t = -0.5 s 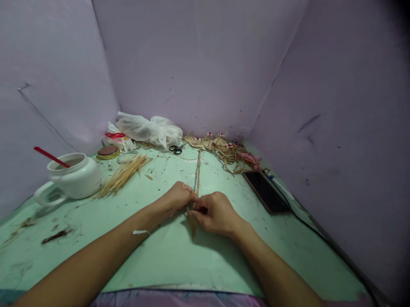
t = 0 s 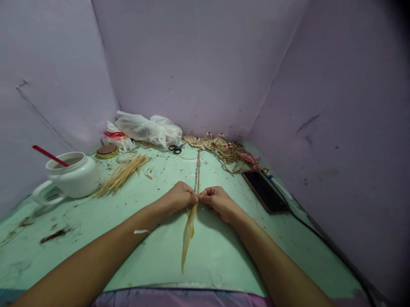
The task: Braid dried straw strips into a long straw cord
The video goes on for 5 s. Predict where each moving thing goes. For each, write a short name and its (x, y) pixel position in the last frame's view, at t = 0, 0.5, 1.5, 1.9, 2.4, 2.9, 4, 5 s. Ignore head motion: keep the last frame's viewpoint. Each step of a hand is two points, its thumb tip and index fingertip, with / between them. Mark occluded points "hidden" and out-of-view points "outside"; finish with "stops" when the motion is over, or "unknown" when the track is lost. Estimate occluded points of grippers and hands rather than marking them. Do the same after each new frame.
left hand: (196, 201)/(195, 205) (200, 208)/(197, 215) (196, 203)/(193, 206) (198, 200)/(196, 202) (197, 199)/(197, 205) (196, 195)/(199, 202) (199, 196)/(199, 202) (197, 199)/(195, 208)
right hand: (199, 200)/(201, 201) (199, 199)/(201, 199) (199, 207)/(199, 211) (199, 194)/(200, 197) (197, 197)/(202, 200) (199, 196)/(202, 198) (199, 196)/(202, 198) (198, 196)/(206, 197)

